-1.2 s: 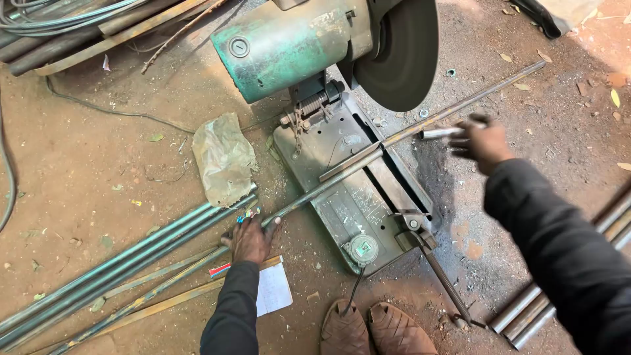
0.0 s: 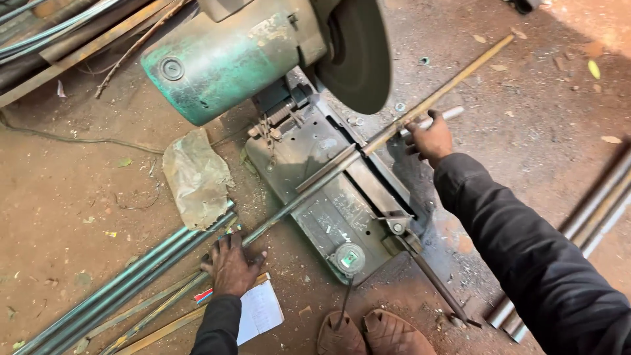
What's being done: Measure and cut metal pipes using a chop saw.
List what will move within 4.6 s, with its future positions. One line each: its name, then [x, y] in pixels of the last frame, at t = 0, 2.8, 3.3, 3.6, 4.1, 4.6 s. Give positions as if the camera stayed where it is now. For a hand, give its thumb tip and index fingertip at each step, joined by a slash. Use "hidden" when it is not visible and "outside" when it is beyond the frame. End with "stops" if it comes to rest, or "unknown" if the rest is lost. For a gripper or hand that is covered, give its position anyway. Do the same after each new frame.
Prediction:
long steel pipe: [237, 248] [266, 216] [213, 272] [214, 282] [234, 259] [239, 256]
cut steel pipe length: [439, 94] [608, 245] [561, 280] hidden hidden hidden
round tape measure: [349, 258] [349, 258] [349, 258] [349, 258] [349, 258] [336, 264]
left hand: [266, 255]/[236, 231] [237, 303]/[207, 266] [179, 321]/[153, 311] [150, 345]/[125, 346] [249, 259]/[227, 258] [289, 249]/[274, 235]
right hand: [409, 125]/[427, 113] [574, 268]/[592, 274] [557, 254]/[577, 253] [517, 240]/[530, 234] [391, 285]/[362, 272] [346, 281]/[322, 242]

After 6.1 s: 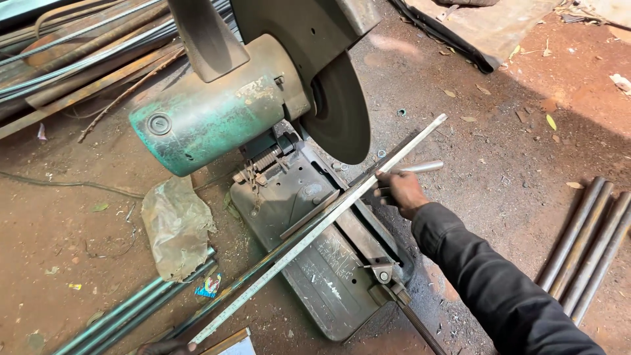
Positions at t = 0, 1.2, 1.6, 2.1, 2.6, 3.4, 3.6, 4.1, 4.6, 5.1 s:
long steel pipe: [286, 247] [168, 331] stops
round tape measure: [173, 351] [184, 344] [183, 334] [189, 332] [192, 327] [230, 306] [234, 301] stops
small white chalk piece: [333, 290] [333, 290] [333, 290] [310, 283] [288, 276] [287, 259] [283, 256] [285, 251] [291, 251] [306, 276]
left hand: [202, 332]/[198, 335] [193, 316]/[183, 311] [189, 311]/[182, 306] [191, 309]/[185, 306] [191, 313]/[188, 310] [231, 292]/[228, 284] [235, 291]/[231, 282] stops
right hand: [380, 173]/[377, 176] [367, 213]/[369, 217] [336, 311]/[337, 299] [321, 269]/[313, 262] [292, 281]/[287, 271] [295, 263]/[293, 258] [288, 256]/[289, 251] [287, 254]/[288, 249] [293, 259]/[294, 252] [307, 282]/[307, 264]

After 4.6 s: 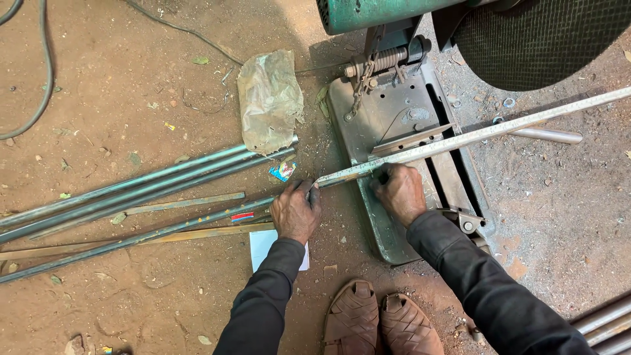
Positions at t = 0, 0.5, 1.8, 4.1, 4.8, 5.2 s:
long steel pipe: [323, 184] [323, 184] [323, 184] [345, 170] [347, 177] [340, 182]
round tape measure: [304, 197] [302, 194] [322, 276] [391, 232] stops
green chop saw: [392, 54] [392, 54] [392, 54] [392, 54] [418, 95] [444, 137]
small white chalk piece: [375, 174] [385, 203] stops
left hand: [314, 187]/[310, 180] [313, 185]/[310, 176] [334, 246]/[329, 240] [307, 183]/[284, 182] [313, 180]/[288, 175] [312, 182]/[287, 178]
right hand: [376, 181]/[378, 175] [386, 208]/[390, 191] [401, 293]/[399, 286] unknown

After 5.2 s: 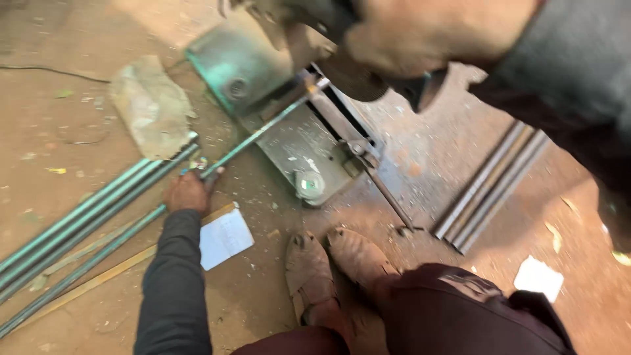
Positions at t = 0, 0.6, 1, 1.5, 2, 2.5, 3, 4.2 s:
green chop saw: [281, 69] [300, 55] [293, 56] [293, 59] [293, 60] [294, 62] [289, 61] [295, 73]
left hand: [220, 170]/[195, 177] [211, 169]/[187, 178] [216, 172]/[195, 192] [213, 167]/[190, 189] [212, 166]/[191, 188] [215, 167]/[191, 183] stops
right hand: [364, 43]/outside [362, 112]/[345, 7] [374, 121]/[356, 23] [372, 124]/[357, 29] [378, 129]/[358, 31] [366, 132]/[359, 45] [361, 137]/[348, 54] [368, 146]/[356, 63]

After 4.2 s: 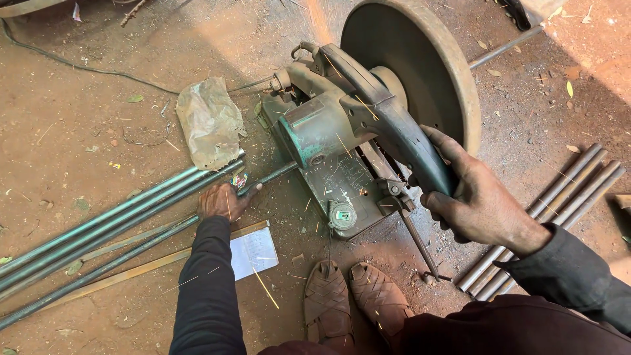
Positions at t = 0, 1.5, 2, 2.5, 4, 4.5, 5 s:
long steel pipe: [271, 177] [194, 224] [184, 224] [182, 220] hidden hidden hidden
cut steel pipe length: hidden hidden [443, 77] [443, 77] [560, 225] [544, 237] [570, 238]
green chop saw: [355, 123] [348, 98] [309, 41] stops
right hand: [424, 198]/[421, 126] [446, 142]/[437, 67] unknown

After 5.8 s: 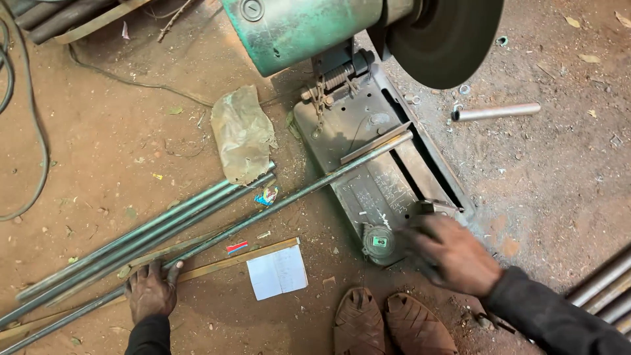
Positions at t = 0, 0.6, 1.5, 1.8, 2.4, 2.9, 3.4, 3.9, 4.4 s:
long steel pipe: [212, 242] [260, 210] [309, 179] [309, 179] [350, 162] [352, 163] [352, 165] [319, 175] [267, 201]
round tape measure: [379, 242] [375, 239] [249, 245] [211, 248] [233, 225] [236, 227] [238, 229] [250, 225] [249, 221]
left hand: [180, 263]/[160, 259] [274, 208]/[247, 206] [269, 228]/[265, 225] [228, 229]/[228, 228] [249, 217]/[244, 212] [250, 220]/[245, 217] [253, 217]/[249, 214] [262, 209]/[248, 196] [258, 209]/[250, 200]
right hand: [413, 255]/[405, 231] [398, 238]/[359, 225] [458, 141]/[454, 123] [522, 103]/[519, 100] [449, 112]/[442, 120] [450, 111]/[442, 121] [448, 117]/[441, 125] [442, 116]/[439, 127] [379, 221]/[368, 206]

